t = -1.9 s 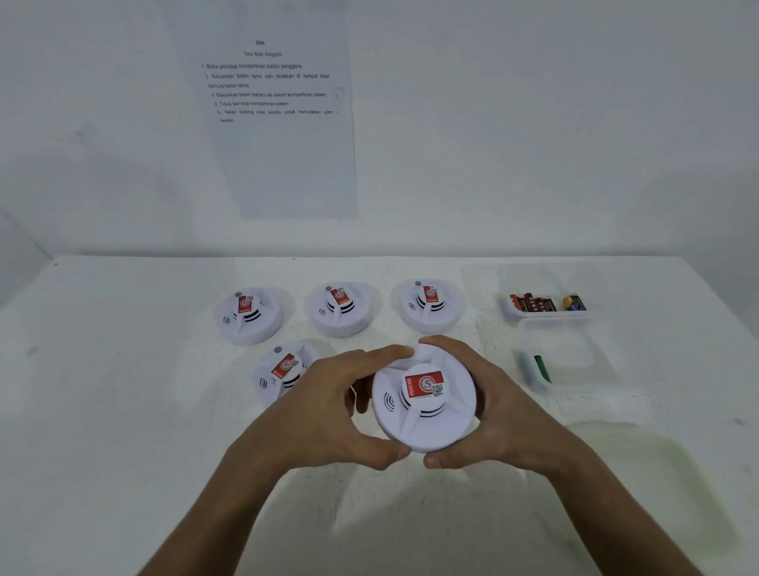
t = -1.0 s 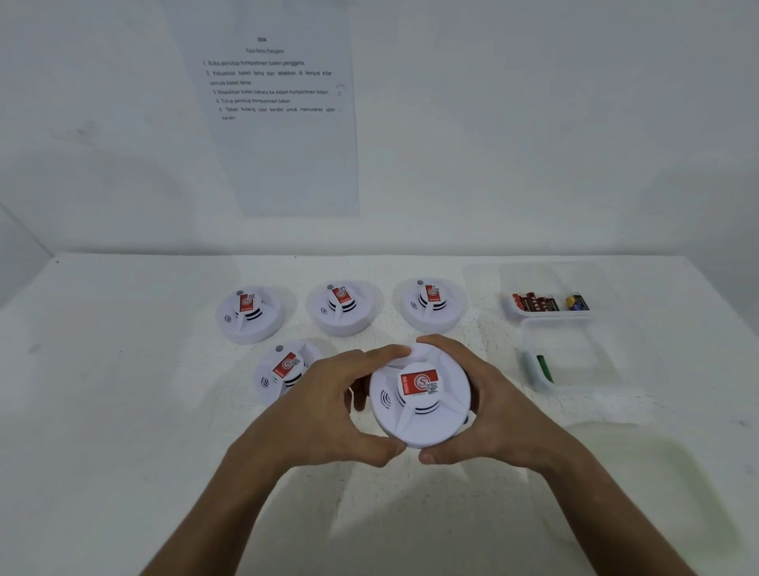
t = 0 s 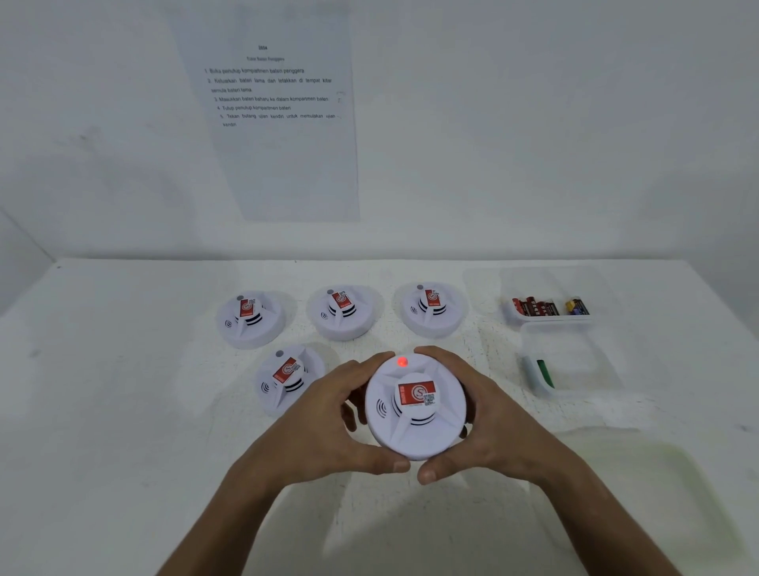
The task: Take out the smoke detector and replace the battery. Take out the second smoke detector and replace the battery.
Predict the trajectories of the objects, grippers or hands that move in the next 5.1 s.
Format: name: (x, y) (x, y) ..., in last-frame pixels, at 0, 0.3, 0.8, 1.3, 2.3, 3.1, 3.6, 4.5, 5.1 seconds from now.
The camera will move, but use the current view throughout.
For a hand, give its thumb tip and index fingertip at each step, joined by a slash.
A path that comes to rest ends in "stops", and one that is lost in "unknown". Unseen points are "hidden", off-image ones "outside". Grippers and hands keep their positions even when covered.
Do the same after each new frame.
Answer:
white round smoke detector: (415, 406) (417, 403) (414, 394) (414, 388) (405, 375) (396, 377) stops
white round smoke detector: (288, 376) (288, 376) (288, 376) (288, 376) (288, 376) (288, 376) (270, 397) (717, 392) outside
white detector back cover plate: hidden hidden hidden hidden hidden hidden hidden (607, 371) (685, 386)
left hand: (411, 457)/(406, 354) (411, 455)/(404, 356) (406, 444)/(399, 349) (407, 438)/(400, 346) (408, 416)/(400, 344) (335, 389)/(310, 326) (289, 431)/(276, 372) (593, 408)/(595, 336) (697, 424)/(668, 362)
right hand: (420, 466)/(411, 360) (416, 463)/(411, 362) (409, 452)/(411, 358) (411, 445)/(410, 349) (409, 420)/(408, 340) (348, 408)/(363, 325) (291, 432)/(304, 345) (625, 446)/(600, 331) (695, 447)/(664, 346)

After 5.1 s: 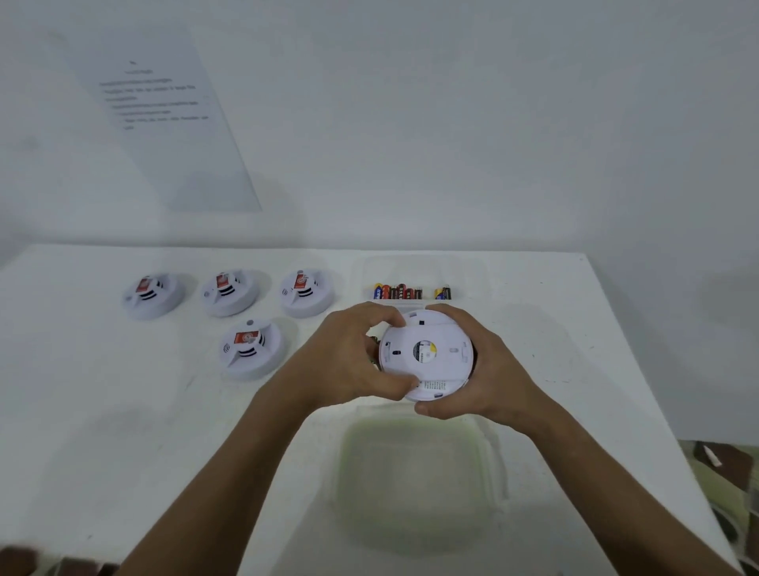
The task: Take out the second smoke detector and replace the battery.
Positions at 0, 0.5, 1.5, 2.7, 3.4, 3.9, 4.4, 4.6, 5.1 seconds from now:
white round smoke detector: (426, 354) (395, 369) (427, 364) (451, 365) (467, 331) (476, 332) (473, 332) (467, 334) (460, 334)
white detector back cover plate: (425, 352) (393, 365) (309, 388) hidden hidden (347, 357) stops
blue and red battery: hidden hidden (408, 361) (423, 366) (436, 319) (390, 351) (395, 340) stops
black and silver battery: hidden hidden (421, 360) (435, 369) (455, 333) (465, 336) (462, 337) (454, 340) (447, 339)
left hand: (417, 384)/(409, 329) (392, 404)/(377, 346) (323, 420)/(296, 390) (427, 387)/(432, 347) (428, 311)/(425, 319) (392, 328)/(394, 328) (399, 317)/(407, 308) (443, 346)/(449, 311) (447, 354)/(451, 318)
right hand: (420, 406)/(420, 316) (398, 417)/(390, 325) (438, 424)/(425, 327) (446, 418)/(438, 327) (460, 385)/(463, 309) (467, 391)/(474, 313) (465, 391)/(470, 308) (462, 394)/(461, 308) (453, 389)/(455, 305)

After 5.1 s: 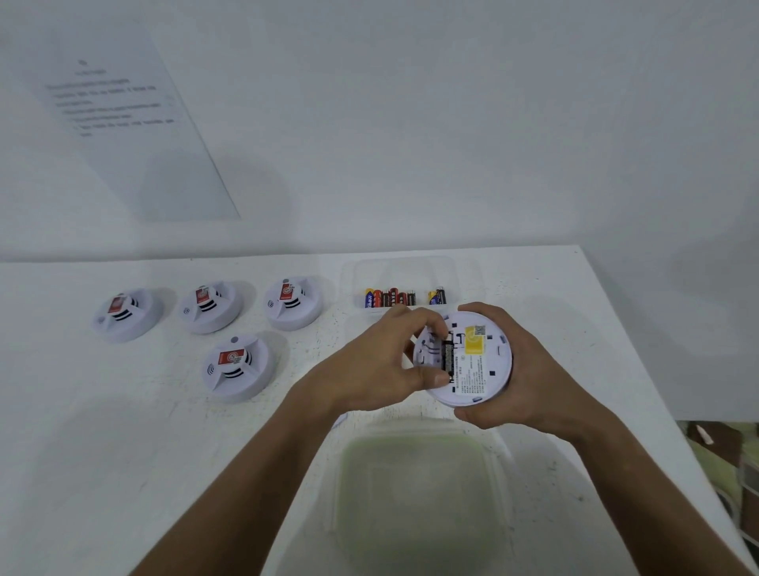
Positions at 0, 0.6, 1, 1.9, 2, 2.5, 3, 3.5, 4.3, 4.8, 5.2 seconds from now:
white round smoke detector: (464, 359) (470, 344) (501, 350) (517, 350) (523, 350) (512, 347) (497, 343) (498, 353) (503, 348) (510, 348) (501, 347)
black and silver battery: (447, 357) (441, 335) (403, 343) (394, 360) stops
blue and yellow battery: (434, 297) (434, 297) (434, 297) (434, 297) (434, 297) (433, 297) (479, 305) (482, 336) (490, 340) (496, 340) (488, 339)
black and silver battery: (441, 297) (441, 297) (441, 297) (441, 297) (441, 297) (441, 297) (441, 297) (441, 297) (441, 297) (442, 295) (437, 277)
left hand: (448, 373)/(449, 333) (450, 331)/(430, 322) (411, 331)/(405, 321) (438, 282)/(428, 269) (442, 289)/(430, 274) (435, 288)/(429, 291) (476, 292)/(477, 284) (497, 361)/(489, 311) (482, 381)/(496, 320) (451, 295)/(436, 278) (440, 275)/(437, 266)
right hand: (456, 409)/(453, 317) (459, 392)/(459, 306) (489, 404)/(491, 318) (507, 405)/(510, 316) (509, 405)/(514, 316) (500, 394)/(505, 315) (484, 391)/(490, 305) (487, 401)/(486, 308) (495, 394)/(491, 311) (503, 393)/(501, 312) (495, 394)/(494, 311)

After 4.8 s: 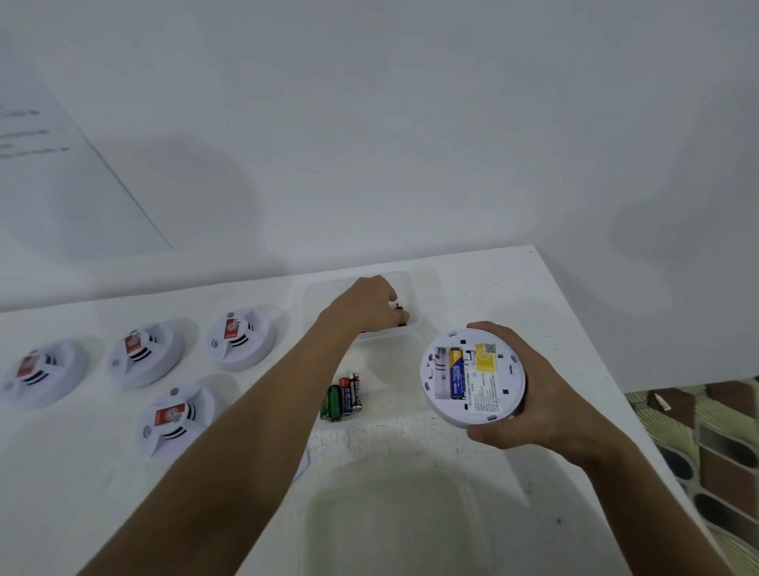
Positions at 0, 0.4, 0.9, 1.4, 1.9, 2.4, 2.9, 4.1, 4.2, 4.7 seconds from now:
white round smoke detector: (473, 378) (464, 378) (417, 397) (334, 434) (295, 469) (341, 470) (293, 486) (86, 532) (83, 527) (84, 501)
white detector back cover plate: (302, 463) (302, 463) (302, 463) (302, 463) (302, 463) (253, 492) (221, 516) (36, 547) (33, 545) (35, 516)
blue and yellow battery: (457, 373) (448, 374) (394, 399) (307, 443) (268, 480) (318, 477) (268, 494) hidden hidden hidden
black and silver battery: (401, 315) (392, 299) (353, 422) (283, 447) (251, 478) (304, 480) (255, 494) hidden hidden hidden
left hand: (410, 314)/(394, 295) (396, 296)/(392, 286) (379, 410)/(377, 385) (295, 480)/(300, 456) (266, 501)/(222, 412) (269, 496)/(232, 441) (242, 549)/(202, 533) outside/(89, 495) outside/(85, 498) (47, 555)/(92, 453)
right hand: (470, 431)/(461, 337) (462, 433)/(453, 336) (413, 460)/(398, 353) (333, 506)/(316, 390) (298, 553)/(278, 414) (348, 559)/(326, 418) outside/(285, 432) outside/(89, 466) outside/(87, 464) (89, 564)/(91, 439)

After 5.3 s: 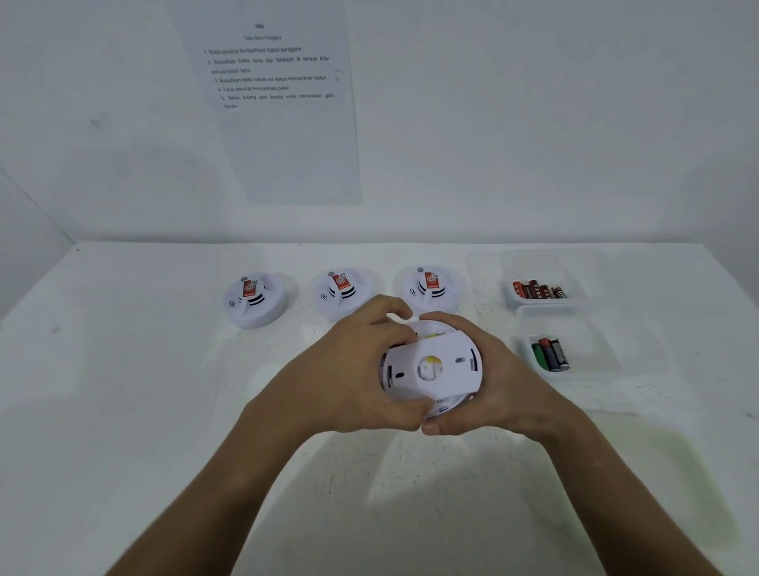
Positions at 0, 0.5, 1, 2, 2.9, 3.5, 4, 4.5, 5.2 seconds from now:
white round smoke detector: (433, 368) (428, 372) (426, 371) (416, 370) (396, 381) (394, 380) (393, 372) (389, 377) (380, 378)
left hand: (438, 412)/(428, 346) (432, 401)/(422, 335) (432, 398)/(427, 330) (379, 371)/(389, 305) (389, 436)/(391, 338) (386, 436)/(386, 339) (388, 427)/(378, 321) (383, 430)/(380, 332) (376, 430)/(371, 331)
right hand: (426, 421)/(415, 328) (421, 424)/(414, 332) (421, 426)/(416, 326) (417, 422)/(408, 324) (403, 439)/(396, 333) (399, 437)/(394, 332) (398, 429)/(392, 327) (394, 433)/(386, 330) (388, 435)/(379, 332)

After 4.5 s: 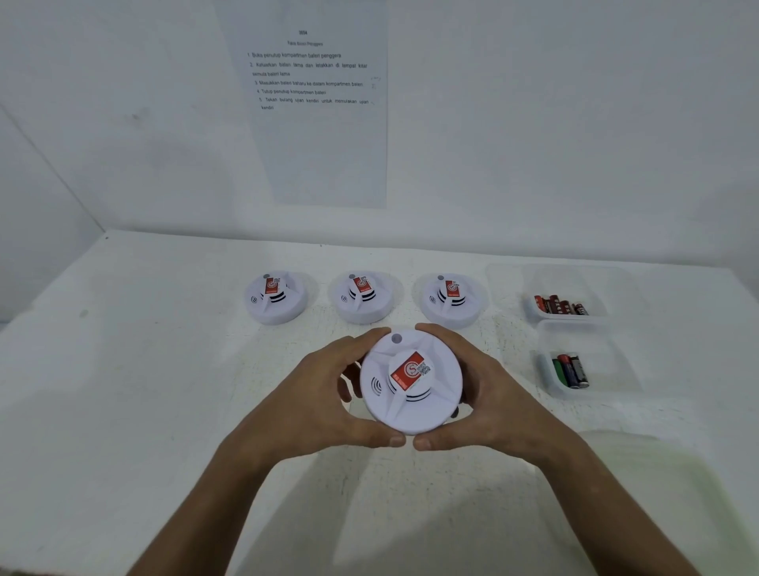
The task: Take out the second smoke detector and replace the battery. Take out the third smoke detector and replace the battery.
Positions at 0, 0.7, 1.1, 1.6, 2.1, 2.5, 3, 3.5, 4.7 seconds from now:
white round smoke detector: (412, 381) (403, 382) (404, 381) (399, 381) (362, 368) (309, 350) (304, 356) stops
white round smoke detector: (275, 296) (275, 296) (275, 296) (275, 296) (275, 296) (275, 296) (275, 296) (275, 296) (530, 299)
left hand: (406, 434)/(406, 337) (398, 433)/(398, 335) (400, 435)/(399, 333) (395, 432)/(393, 334) (355, 419)/(354, 327) (308, 393)/(303, 317) (307, 387)/(299, 342) (274, 311)/(269, 286) (501, 335)/(518, 267)
right hand: (414, 438)/(411, 334) (409, 440)/(403, 336) (409, 439)/(405, 336) (402, 434)/(401, 335) (365, 418)/(370, 326) (320, 392)/(321, 325) (307, 386)/(315, 348) (287, 323)/(300, 275) (542, 358)/(536, 261)

